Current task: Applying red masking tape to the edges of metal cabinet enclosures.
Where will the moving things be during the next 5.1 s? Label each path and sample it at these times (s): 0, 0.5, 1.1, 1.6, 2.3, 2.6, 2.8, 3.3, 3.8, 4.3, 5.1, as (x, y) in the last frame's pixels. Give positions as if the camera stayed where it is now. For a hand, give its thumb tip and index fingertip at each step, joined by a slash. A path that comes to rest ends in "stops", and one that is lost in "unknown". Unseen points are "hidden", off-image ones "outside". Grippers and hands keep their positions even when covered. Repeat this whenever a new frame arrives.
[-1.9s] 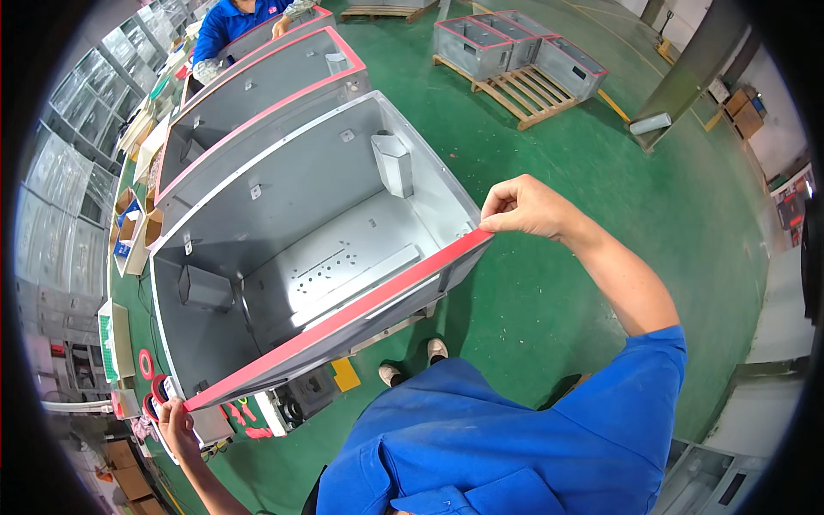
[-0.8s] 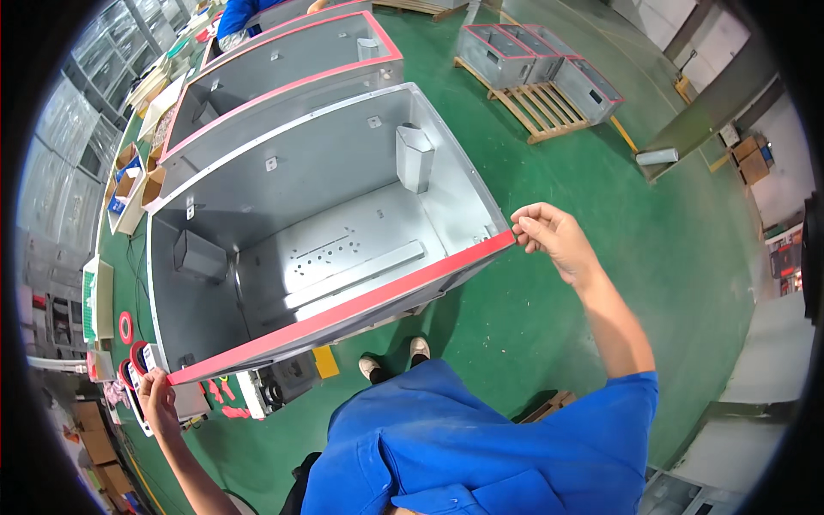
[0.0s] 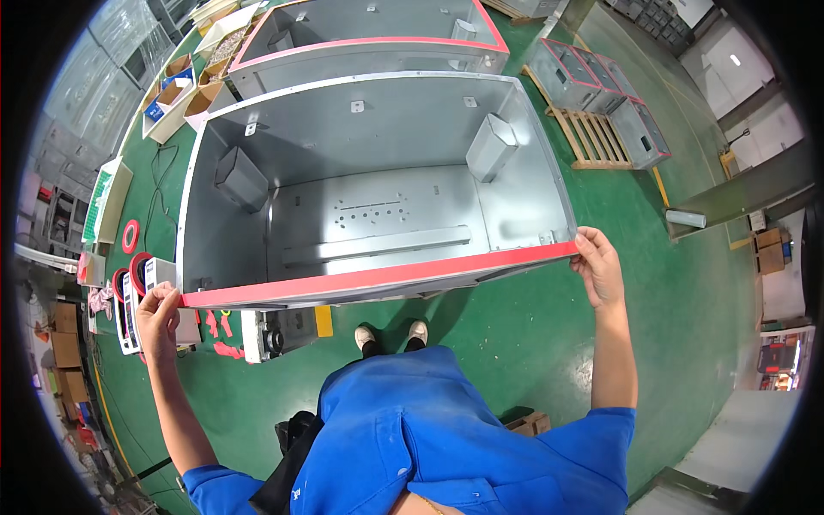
strip of red masking tape: (380, 276) (371, 277) (363, 275) (358, 276) (357, 275) (352, 275) (348, 277) (326, 280) (317, 281) stops
left hand: (172, 293)/(170, 300) (176, 293)/(173, 299) (179, 290)/(175, 294) (181, 290)/(177, 295) (180, 291)/(177, 296) (182, 290)/(176, 297) (181, 291)/(177, 297) (184, 291)/(180, 296) (188, 290)/(183, 295) (192, 285)/(188, 290) (196, 284)/(192, 289)
right hand: (580, 235)/(576, 233) (582, 243)/(592, 232) (470, 286)/(472, 264) (448, 284)/(444, 260) (420, 286)/(410, 266) (391, 293)/(376, 275) (380, 294)/(362, 274) (402, 294)/(381, 274) (405, 288)/(386, 271) (410, 285)/(390, 268) (412, 286)/(394, 267)

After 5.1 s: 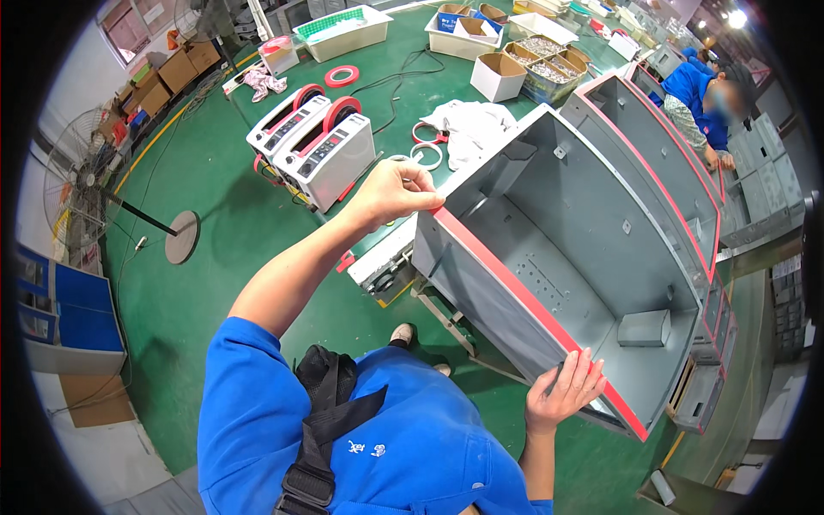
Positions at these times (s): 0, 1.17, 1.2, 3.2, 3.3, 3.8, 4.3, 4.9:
grey metal cabinet enclosure: (558, 268) (558, 268) (558, 268) (538, 353) (534, 338) (558, 404) (540, 342) (563, 272)
strip of red masking tape: (538, 312) (538, 316) (544, 321) (557, 457) (564, 440) (636, 457) (646, 319) (641, 213)
left hand: (439, 202)/(429, 200) (404, 203)/(426, 188) (410, 210)/(437, 193) (428, 362)/(462, 366) (499, 278)/(533, 288) (550, 342)/(574, 337) (475, 397)/(484, 380) (543, 376)/(559, 339)
right hand: (563, 371)/(576, 353) (425, 245)/(442, 216) (435, 250)/(452, 222) (414, 375)/(421, 359) (416, 373)/(427, 350) (474, 469)/(479, 445) (550, 467)/(547, 448) (602, 407)/(596, 396)

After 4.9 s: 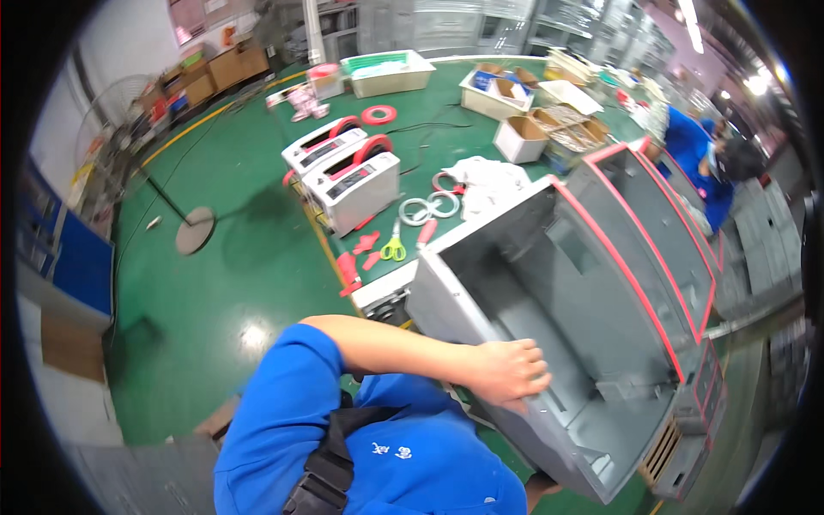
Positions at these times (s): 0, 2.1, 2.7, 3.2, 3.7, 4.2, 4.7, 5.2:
strip of red masking tape: hidden (431, 364) (567, 402) (560, 398) (552, 403) stops
left hand: (520, 411)/(539, 378) (344, 261)/(352, 261) (411, 201)/(411, 200) (413, 200)/(409, 199) (417, 209)/(410, 209) (416, 202)/(409, 202) stops
right hand: (577, 461)/(572, 451) (546, 492)/(550, 489) (633, 492)/(630, 494) (625, 481)/(622, 483) (616, 480)/(614, 482) stops

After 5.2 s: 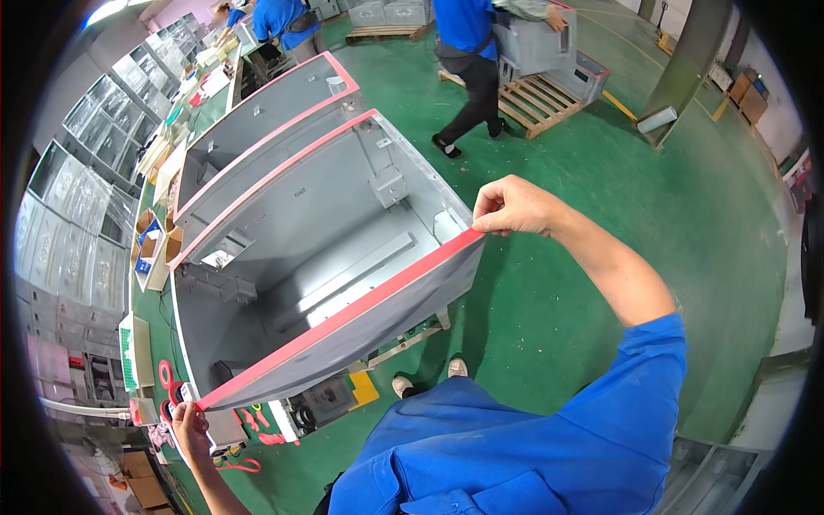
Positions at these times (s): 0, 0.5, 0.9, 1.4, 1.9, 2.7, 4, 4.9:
strip of red masking tape: (341, 317) (341, 319) (340, 322) (335, 326) (331, 330) (323, 334) (325, 334) (292, 351)
right hand: (477, 227)/(482, 225) (478, 227)/(483, 225) (486, 221)/(486, 216) (484, 216)/(484, 218) (488, 214)/(488, 218) (491, 213)/(490, 214) (492, 212)/(493, 215) (402, 303)/(390, 275)

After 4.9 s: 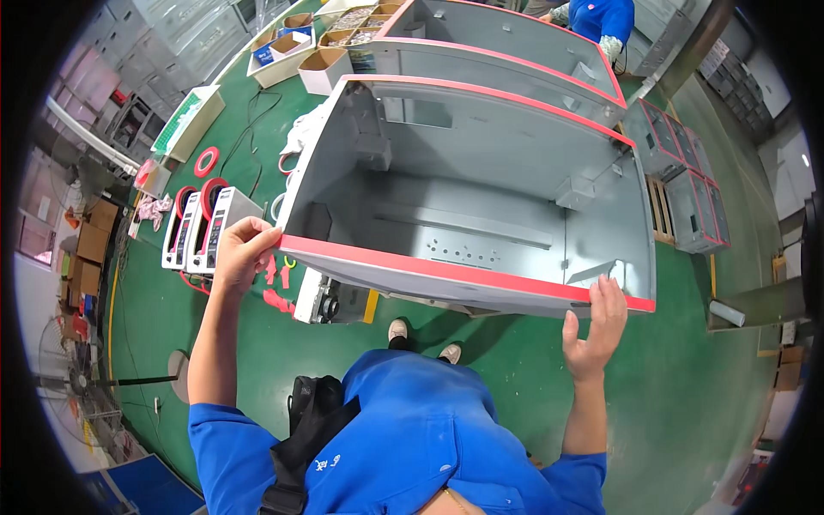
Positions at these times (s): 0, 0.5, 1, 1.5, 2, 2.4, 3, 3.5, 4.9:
strip of red masking tape: (463, 273) (434, 269) (419, 270) (421, 267) (405, 266) (390, 266) (390, 267) (403, 267) (512, 281)
left hand: (276, 231)/(269, 236) (281, 231)/(276, 236) (285, 230)/(281, 236) (281, 230)/(274, 237) (284, 234)/(278, 239) (288, 233)/(282, 239) (288, 233)/(282, 240) (287, 233)/(275, 219) (346, 242)/(365, 232)
right hand: (577, 310)/(597, 286) (564, 307)/(575, 280) (569, 307)/(579, 280) (475, 305)/(485, 273) (444, 296)/(447, 265) (450, 294)/(451, 263) (452, 291)/(453, 262) unknown

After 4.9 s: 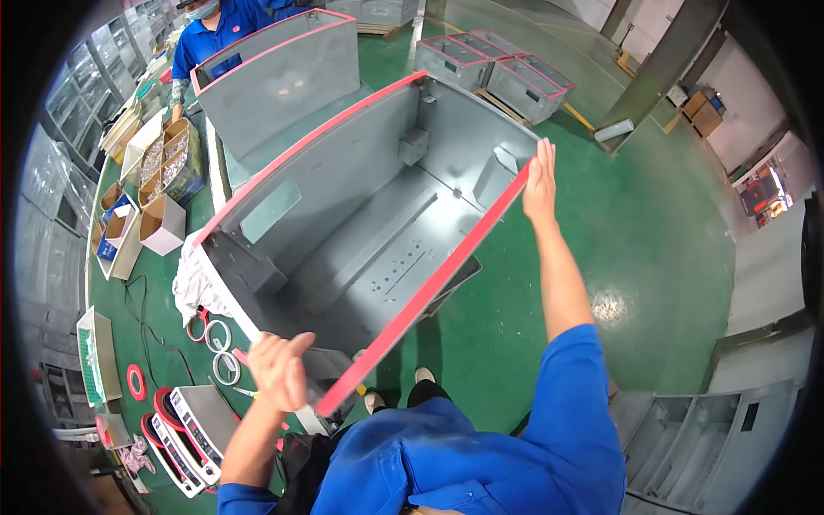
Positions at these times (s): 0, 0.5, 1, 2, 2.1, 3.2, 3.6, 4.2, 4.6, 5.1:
grey metal cabinet enclosure: (367, 238) (376, 239) (381, 223) (353, 288) stops
strip of red masking tape: (304, 140) (300, 155) (303, 153) (270, 193) stops
strip of red masking tape: (444, 274) (473, 269) (487, 244) (458, 286) stops
left hand: (302, 359)/(307, 339) (389, 338)/(388, 325) (429, 392)/(432, 365) (273, 482)/(267, 477) (270, 484)/(264, 479) (234, 457)/(236, 455) (233, 457)/(236, 456) (232, 457)/(234, 456) (234, 454)/(239, 452) (240, 461)/(243, 460)
right hand: (534, 161)/(540, 142) (486, 233)/(495, 195) (499, 242)/(489, 216) (428, 406)/(428, 399) (408, 410)/(407, 402) (259, 449)/(251, 435) (253, 447)/(246, 431) (250, 445)/(246, 430) (248, 450)/(239, 431) (262, 437)/(255, 422)

